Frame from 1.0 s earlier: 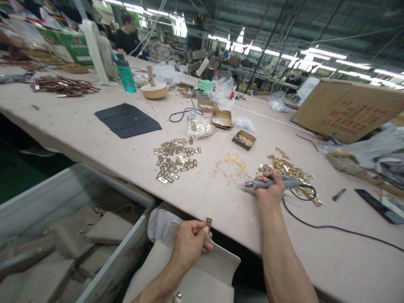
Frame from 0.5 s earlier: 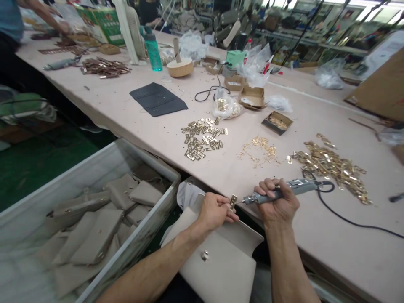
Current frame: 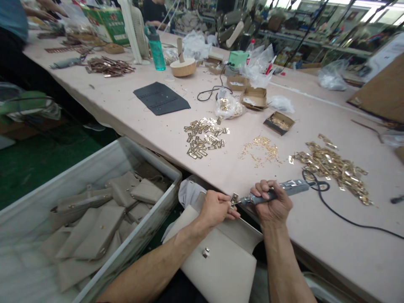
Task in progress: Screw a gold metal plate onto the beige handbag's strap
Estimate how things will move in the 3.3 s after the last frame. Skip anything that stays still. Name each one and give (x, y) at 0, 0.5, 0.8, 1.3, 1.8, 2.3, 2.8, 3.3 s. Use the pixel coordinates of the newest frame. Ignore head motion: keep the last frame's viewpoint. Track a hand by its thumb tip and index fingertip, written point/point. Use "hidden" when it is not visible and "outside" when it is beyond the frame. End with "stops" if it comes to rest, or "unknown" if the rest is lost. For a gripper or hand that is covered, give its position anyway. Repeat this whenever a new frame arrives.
gray electric screwdriver: (275, 193) (276, 193) (278, 194) (280, 194) (282, 194) (288, 196) (285, 201) (273, 199)
right hand: (275, 185)/(271, 188) (274, 185)/(273, 189) (277, 187)/(275, 190) (277, 187)/(274, 192) (274, 187)/(274, 193) (259, 190)/(263, 196) (247, 195)/(253, 200) (240, 193)/(246, 201)

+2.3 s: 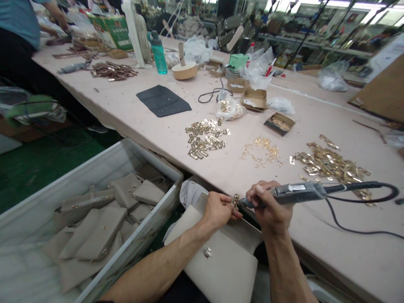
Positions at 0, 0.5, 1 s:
gray electric screwdriver: (287, 194) (284, 198) (272, 197)
right hand: (258, 189)/(262, 194) (247, 193)/(253, 198) (240, 192)/(246, 199)

